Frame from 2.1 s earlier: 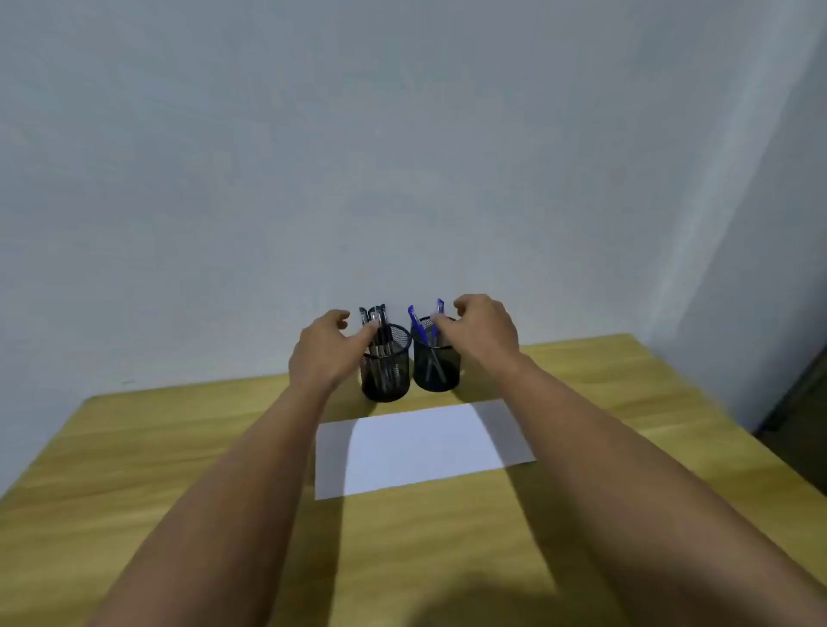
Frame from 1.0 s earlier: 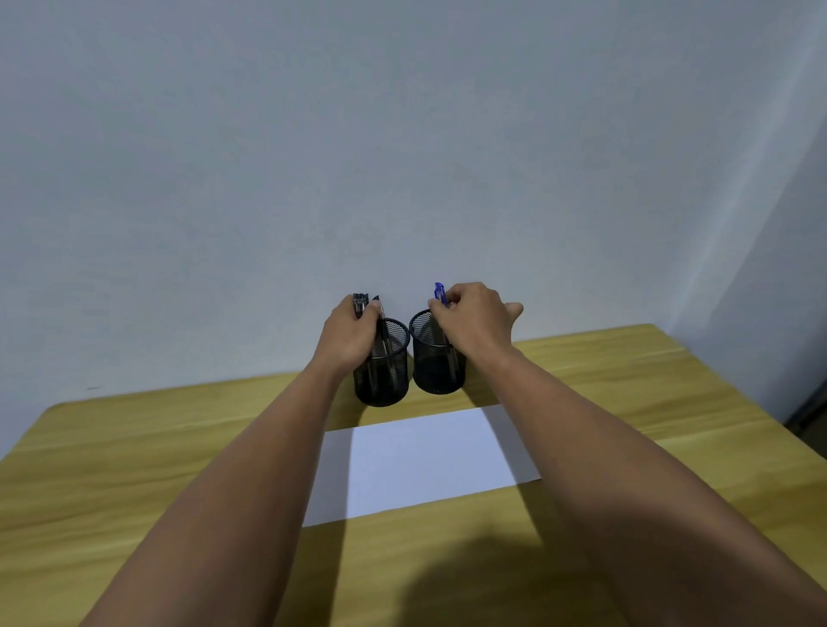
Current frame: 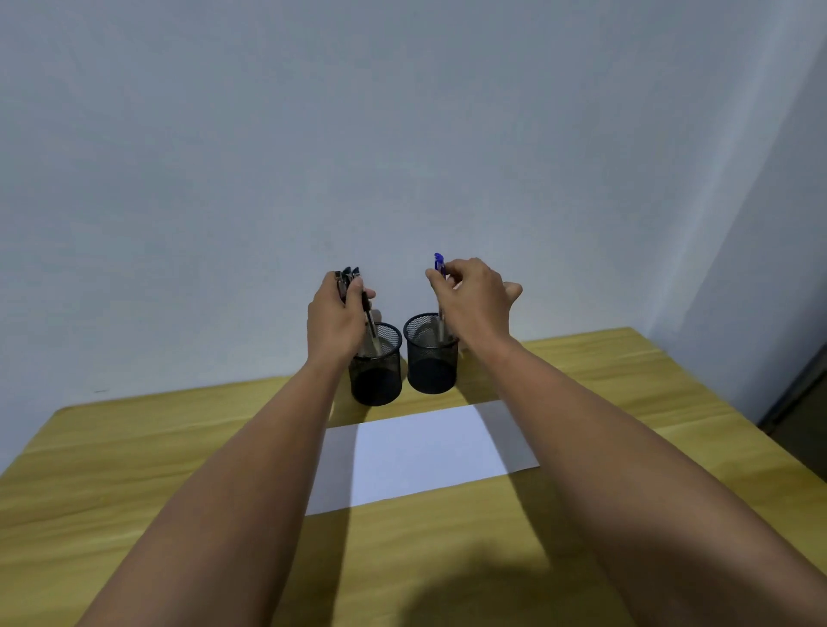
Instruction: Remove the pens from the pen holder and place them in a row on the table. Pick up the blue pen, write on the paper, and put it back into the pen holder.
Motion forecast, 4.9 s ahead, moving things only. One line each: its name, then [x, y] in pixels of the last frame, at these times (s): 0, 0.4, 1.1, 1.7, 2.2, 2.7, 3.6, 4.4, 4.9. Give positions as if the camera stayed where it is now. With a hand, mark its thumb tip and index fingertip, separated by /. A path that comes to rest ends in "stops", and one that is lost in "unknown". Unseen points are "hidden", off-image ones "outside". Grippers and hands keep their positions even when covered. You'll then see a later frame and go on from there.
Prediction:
blue pen: [441, 297] [408, 264] [256, 477] [249, 474] [245, 482] [249, 451] [369, 387] [434, 400] [400, 439]
blue pen: [441, 295] [406, 265] [247, 480] [223, 489] stops
black pen: hidden [335, 287] [199, 491] [216, 479] stops
bunch of black pens: [358, 310] [299, 297] [125, 530] [143, 545] stops
left hand: [355, 278]/[361, 287] [313, 225]/[322, 236] [191, 433]/[181, 449] [187, 456]/[167, 445] [159, 468]/[151, 443] [166, 488]/[162, 446] [304, 429]/[297, 468] [271, 451]/[259, 448] [342, 470]/[331, 448]
right hand: [436, 266]/[437, 282] [399, 213]/[404, 242] [215, 441]/[249, 448] [249, 466]/[254, 459] [253, 488]/[256, 474] [250, 461]/[274, 469] [348, 386]/[342, 410] [418, 396]/[402, 399] [392, 450]/[385, 434]

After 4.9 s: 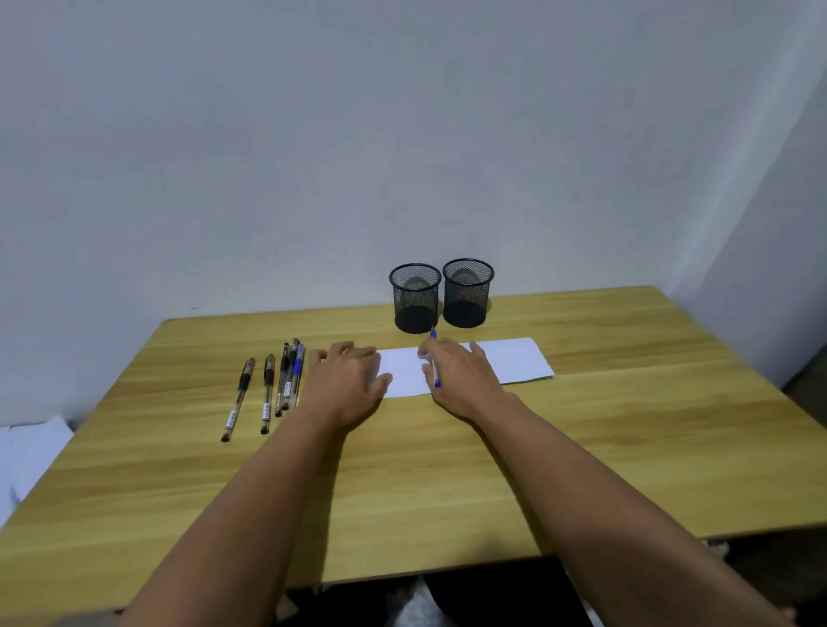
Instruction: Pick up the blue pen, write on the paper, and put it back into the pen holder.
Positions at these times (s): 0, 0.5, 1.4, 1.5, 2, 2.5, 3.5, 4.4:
blue pen: [434, 358] [466, 385] [425, 351] [425, 354] [421, 358] [416, 359] [415, 360] [421, 355]
white paper sheet: [455, 367] [478, 391] [486, 398] stops
left hand: [388, 374]/[378, 360] [395, 407]/[379, 379] [394, 417]/[383, 380] stops
right hand: [428, 365]/[422, 354] [457, 395]/[449, 384] [410, 345]/[398, 358] [403, 346]/[394, 359] [387, 353]/[401, 376] [385, 357]/[395, 380] [391, 365]/[401, 384] [399, 363]/[409, 381]

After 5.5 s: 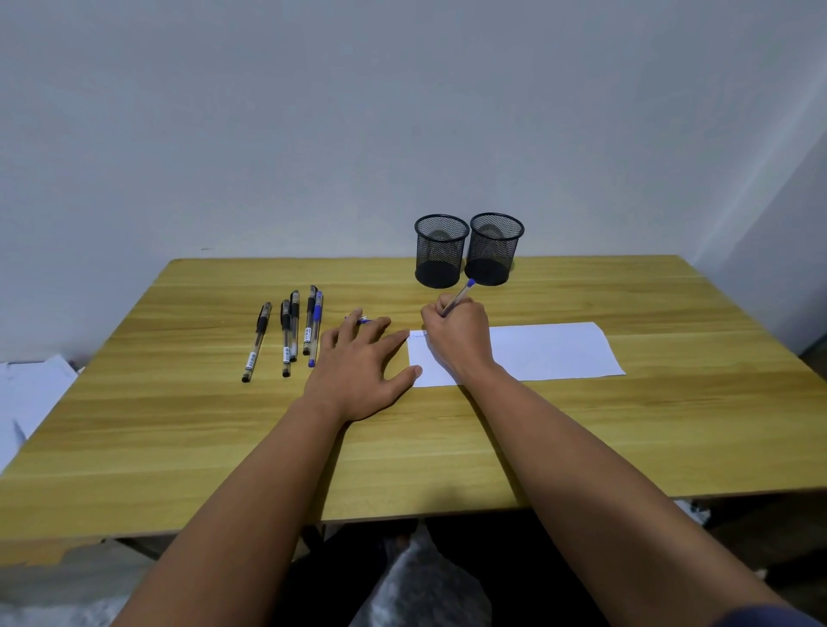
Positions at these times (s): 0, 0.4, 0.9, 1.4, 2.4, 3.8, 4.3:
blue pen: [454, 303] [468, 297] [479, 283] [496, 286] [482, 286] [531, 179] [505, 229]
left hand: [415, 367]/[405, 330] [415, 368]/[405, 332] [417, 368]/[406, 329] [355, 321]/[354, 313] [418, 281]/[420, 275] [503, 236]/[474, 208] [513, 246]/[483, 233]
right hand: [432, 312]/[442, 329] [442, 308]/[451, 323] [440, 270]/[455, 296] [475, 280]/[474, 286] [481, 283]/[478, 284] [527, 186]/[532, 190] [515, 221]/[517, 221]

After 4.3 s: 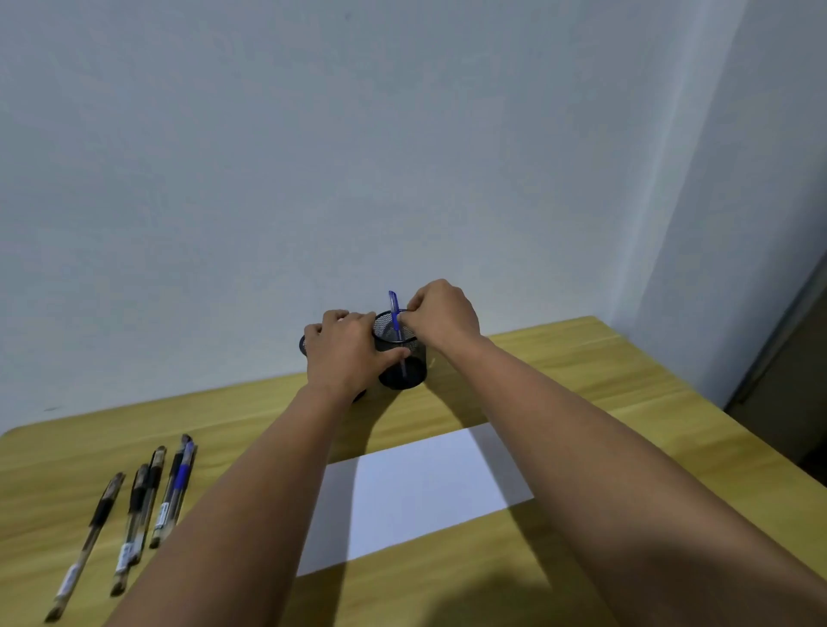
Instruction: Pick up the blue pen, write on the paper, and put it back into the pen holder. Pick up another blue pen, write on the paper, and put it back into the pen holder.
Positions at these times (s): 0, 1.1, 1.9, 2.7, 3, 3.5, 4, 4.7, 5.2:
blue pen: hidden [159, 508] [235, 424] [344, 399] [460, 342] [422, 405] [376, 417] [361, 453] [358, 453]
left hand: [406, 350]/[375, 338] [170, 469]/[192, 447] [199, 448]/[205, 446] [308, 439]/[314, 470] [254, 489]/[256, 510] [298, 516]/[299, 482] [298, 525]/[298, 487] [294, 535]/[295, 482] [296, 532]/[296, 482]
right hand: [406, 321]/[409, 320] [159, 503]/[194, 492] [246, 414]/[257, 423] [337, 388]/[322, 412] [442, 343]/[437, 357] [388, 405]/[394, 414] [344, 414]/[342, 428] [318, 455]/[342, 477] [317, 456]/[341, 478]

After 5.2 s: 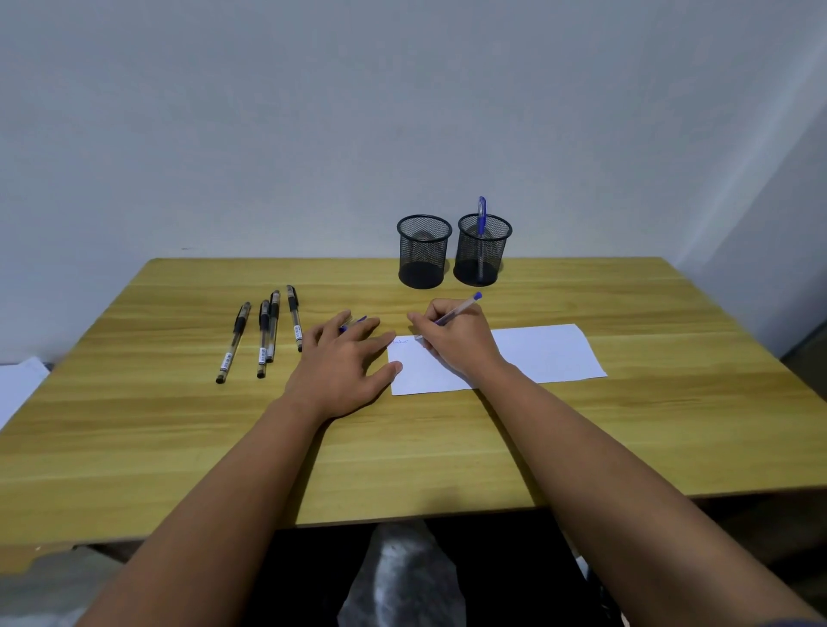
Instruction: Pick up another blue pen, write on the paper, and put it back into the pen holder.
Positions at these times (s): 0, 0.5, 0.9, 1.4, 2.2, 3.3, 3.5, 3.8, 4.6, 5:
blue pen: [450, 315] [455, 312] [458, 311] [460, 308] [519, 277] [469, 291] [467, 303] [487, 317] [517, 168] [483, 232]
left hand: [396, 361]/[393, 331] [396, 361]/[393, 331] [397, 363]/[394, 333] [396, 362]/[393, 333] [390, 351]/[385, 313] [410, 294]/[413, 289] [418, 267]/[417, 260] [446, 279]/[447, 276] [501, 246]/[465, 222] [492, 240]/[462, 235]
right hand: [413, 314]/[428, 336] [424, 315]/[441, 337] [430, 311]/[445, 335] [437, 313]/[448, 332] [477, 251]/[488, 282] [461, 288]/[459, 290] [467, 307]/[464, 308] [484, 321]/[482, 322] [513, 172]/[516, 176] [493, 226]/[496, 226]

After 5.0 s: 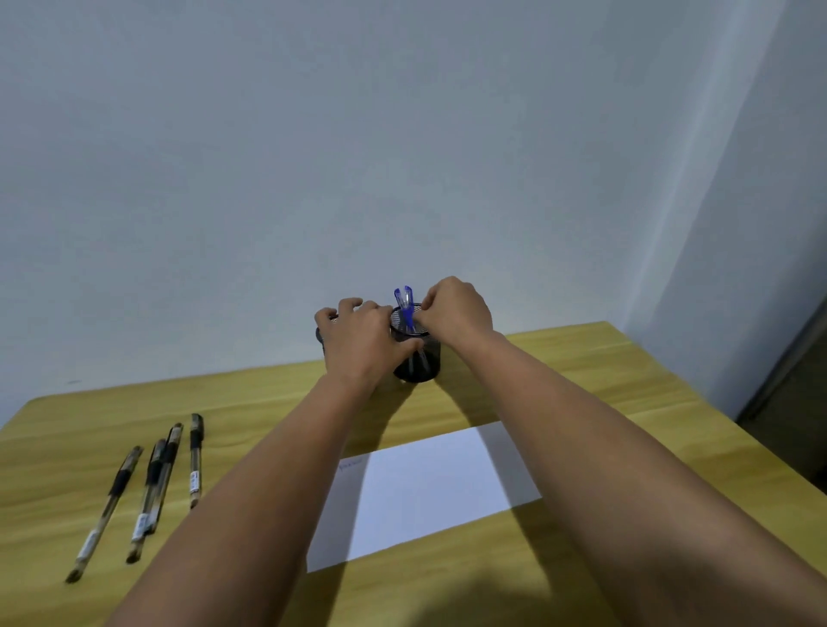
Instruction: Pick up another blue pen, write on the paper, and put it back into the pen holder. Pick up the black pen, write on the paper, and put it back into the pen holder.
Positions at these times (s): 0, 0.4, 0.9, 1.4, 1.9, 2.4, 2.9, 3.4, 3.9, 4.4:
black pen: [196, 459] [196, 459] [196, 460] [265, 395] [391, 322] [422, 321] [464, 392] [431, 416] [422, 433] [419, 428]
left hand: [419, 338]/[388, 333] [279, 369]/[272, 353] [185, 436]/[200, 418] [223, 406]/[235, 397] [327, 351]/[324, 384] [382, 358]/[376, 423] [259, 472]/[253, 466] [313, 513]/[313, 474] stops
right hand: [421, 319]/[425, 318] [342, 343]/[338, 354] [194, 488]/[221, 473] [281, 389]/[283, 395] [371, 315]/[359, 338] [421, 316]/[413, 333] [424, 384]/[434, 403] [397, 414]/[402, 428] [373, 425]/[398, 456] [369, 423]/[395, 451]

